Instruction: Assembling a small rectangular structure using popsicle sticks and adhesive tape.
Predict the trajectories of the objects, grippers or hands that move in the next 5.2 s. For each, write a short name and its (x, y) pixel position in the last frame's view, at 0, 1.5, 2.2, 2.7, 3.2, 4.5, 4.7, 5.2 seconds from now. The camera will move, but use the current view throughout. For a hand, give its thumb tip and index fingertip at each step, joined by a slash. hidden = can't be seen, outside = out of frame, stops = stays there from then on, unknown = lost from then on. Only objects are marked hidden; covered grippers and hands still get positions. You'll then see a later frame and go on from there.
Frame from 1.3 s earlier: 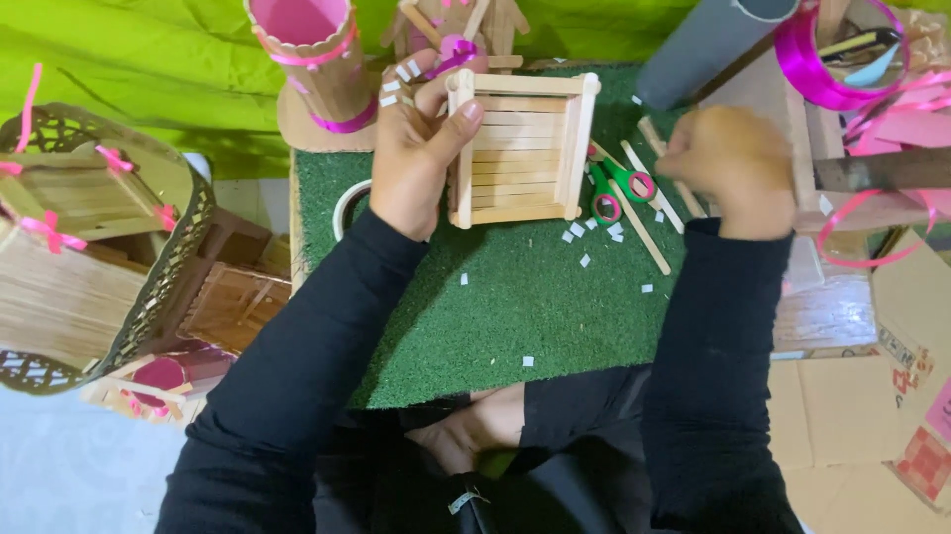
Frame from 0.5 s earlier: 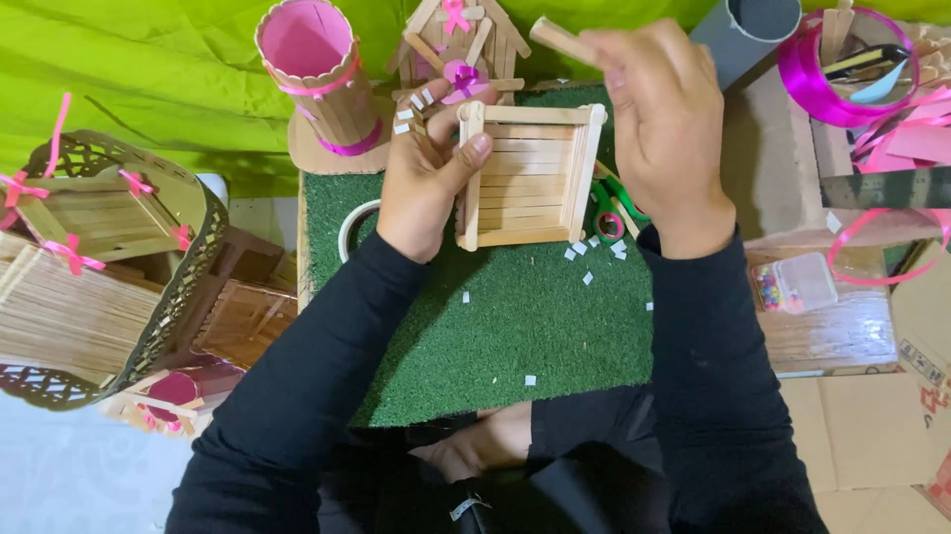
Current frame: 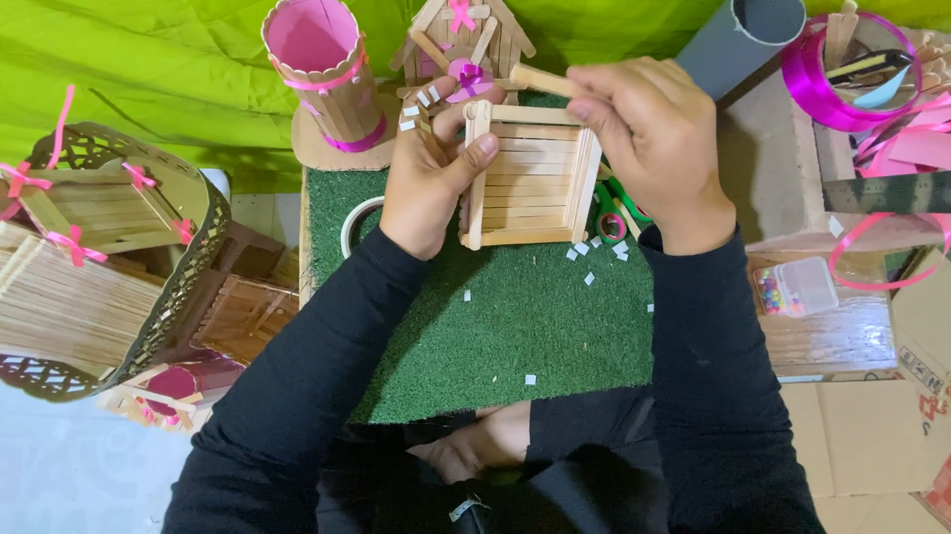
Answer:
popsicle stick box: (530, 175) (531, 176) (531, 177) (530, 168) (530, 172) (522, 154) (518, 148) (500, 135)
wooden popsicle stick: (576, 90) (536, 110) (536, 112) (532, 99) (528, 106) hidden hidden hidden
wooden popsicle stick: hidden hidden hidden hidden hidden (658, 205) (686, 165) (608, 112)
left hand: (494, 141)/(460, 84) (494, 143)/(461, 79) (495, 143)/(462, 81) (479, 129)/(449, 73) (481, 131)/(468, 79) (500, 161)/(496, 138) (502, 153)/(478, 152) (442, 103)/(440, 67)
right hand: (573, 98)/(577, 79) (531, 106)/(531, 102) (534, 107)/(529, 105) (604, 78)/(602, 60) (590, 98)/(594, 82) (668, 231)/(675, 208) (697, 192)/(698, 181) (603, 125)/(609, 127)

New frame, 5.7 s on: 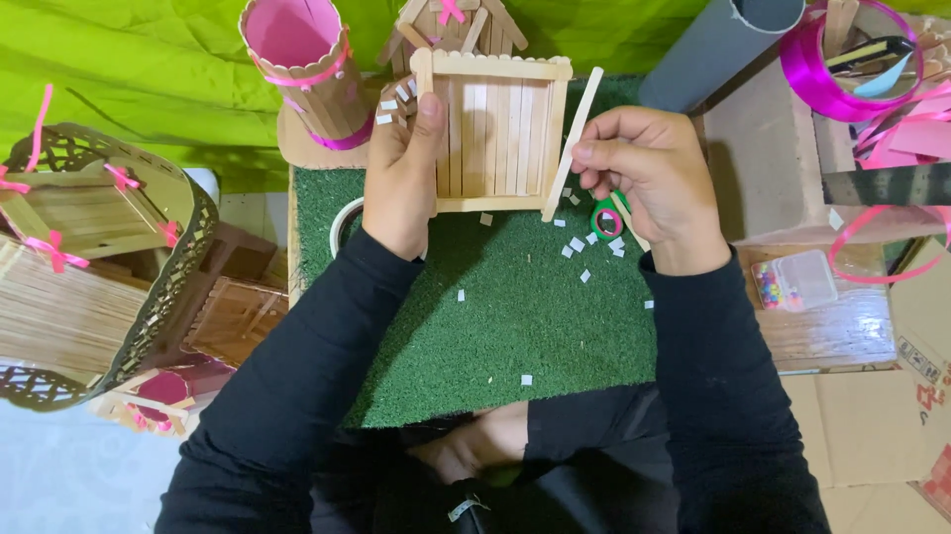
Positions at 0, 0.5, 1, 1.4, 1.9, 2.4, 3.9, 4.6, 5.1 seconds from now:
wooden popsicle stick: (572, 144) (569, 148) (647, 142) (571, 229) stops
wooden popsicle stick: (617, 190) (617, 190) (617, 190) (614, 184) (644, 108) (601, 119) (563, 141) stops
left hand: (431, 95)/(454, 76) (446, 106)/(436, 162) (435, 99)/(438, 73) (429, 98)/(400, 164) (424, 92)/(418, 54) (430, 96)/(417, 154) (440, 99)/(445, 134) (440, 104)/(415, 162) (442, 105)/(416, 166)
right hand: (571, 152)/(579, 149) (572, 152)/(579, 151) (648, 143)/(655, 143) (627, 175)/(629, 184) (645, 105)/(652, 108) (601, 113)/(603, 109) (565, 147)/(575, 132) stops

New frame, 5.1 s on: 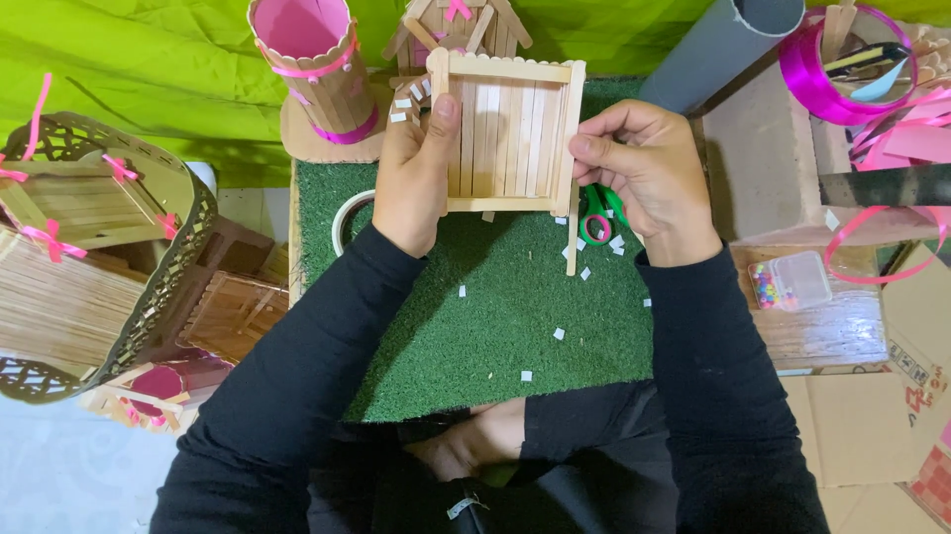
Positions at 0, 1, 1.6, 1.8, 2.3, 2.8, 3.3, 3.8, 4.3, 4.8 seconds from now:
popsicle stick box: (505, 133) (504, 134) (511, 137) (517, 138) (520, 148) (521, 148) (524, 153) (519, 150) (525, 166) (528, 168)
left hand: (450, 100)/(422, 161) (449, 100)/(422, 166) (476, 115)/(465, 79) (480, 147)/(439, 176) (473, 152)/(442, 107) (469, 167)/(457, 145) (471, 176)/(462, 155) (467, 180)/(452, 150) (473, 172)/(459, 104) (476, 173)/(465, 112)
right hand: (573, 143)/(583, 131) (573, 136)/(575, 116) (569, 136)/(575, 108) (573, 134)/(584, 100) (568, 141)/(581, 130) (568, 136)/(586, 144) (572, 140)/(588, 154) (566, 134)/(608, 122) (572, 113)/(557, 113) (566, 111)/(558, 119)

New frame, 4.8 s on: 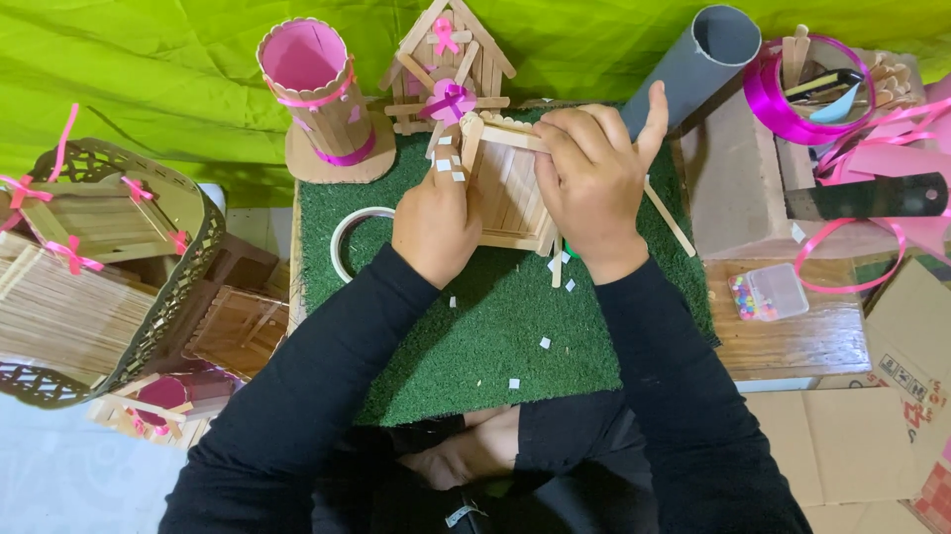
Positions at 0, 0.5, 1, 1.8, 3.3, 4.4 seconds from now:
popsicle stick box: (514, 184) (517, 194) (490, 223) (498, 223) stops
left hand: (465, 189)/(454, 132) (490, 176)/(449, 193) (443, 134)/(401, 79) (443, 189)/(438, 158) (479, 204)/(511, 175) (506, 182)/(503, 190)
right hand: (544, 131)/(537, 138) (553, 147)/(547, 153) (526, 184)/(530, 191) (524, 182)/(516, 173) (524, 172)/(509, 155) (510, 204)/(524, 210)

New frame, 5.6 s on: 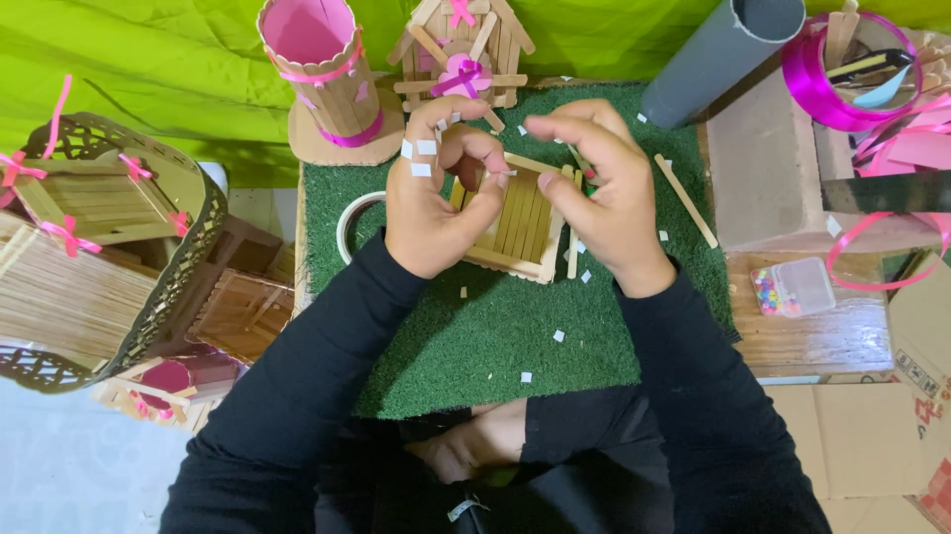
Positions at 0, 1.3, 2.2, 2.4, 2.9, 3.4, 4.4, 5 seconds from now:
small white tape piece: (510, 174) (570, 163) (567, 170) stops
small white tape piece: hidden hidden hidden hidden hidden (515, 154) (548, 260) (546, 272)
left hand: (498, 174)/(482, 117) (465, 170)/(448, 91) (442, 178)/(455, 99) (458, 179)/(457, 112) (457, 162)/(448, 92) (508, 179)/(525, 152) (456, 160)/(497, 95) (432, 186)/(479, 109)
right hand: (547, 170)/(531, 122) (578, 159)/(578, 163) (570, 168)/(582, 174) (574, 176)/(584, 170) (569, 156)/(583, 170) (529, 148)/(525, 146) (553, 269)/(553, 269) (554, 272)/(562, 272)

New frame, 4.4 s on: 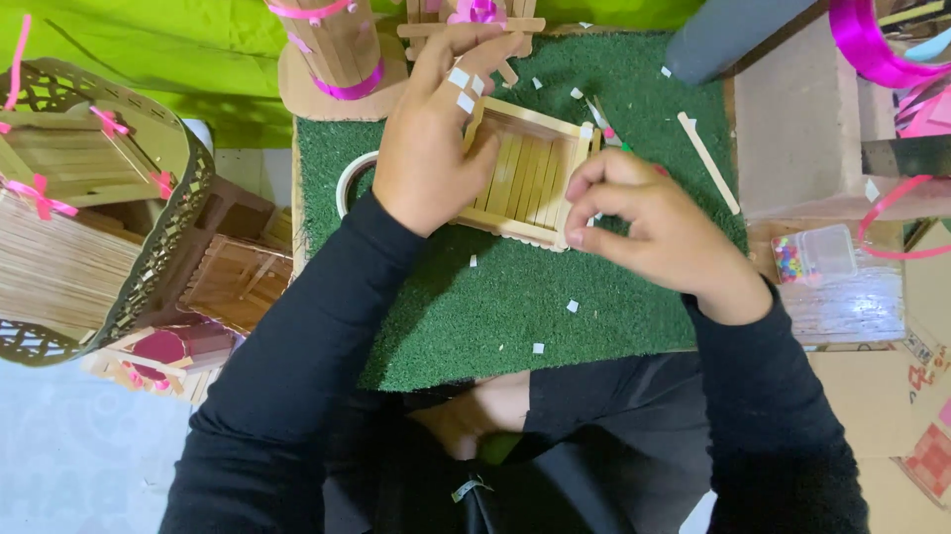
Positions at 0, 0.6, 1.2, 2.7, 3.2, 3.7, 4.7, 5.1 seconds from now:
small white tape piece: hidden hidden hidden (508, 90) (503, 96) (495, 106) (479, 102) (477, 102)
left hand: (470, 118)/(520, 41) (441, 147)/(495, 60) (442, 148)/(493, 66) (472, 130)/(529, 78) (456, 131)/(507, 74) (455, 125)/(489, 20) (458, 136)/(433, 19) (441, 141)/(438, 26)
right hand: (571, 239)/(571, 239) (568, 242)/(577, 243) (566, 245)/(606, 230) (533, 73)/(532, 103) (521, 66)/(527, 91) (510, 82)/(514, 97) (492, 103)/(495, 105) (496, 102)/(521, 91)

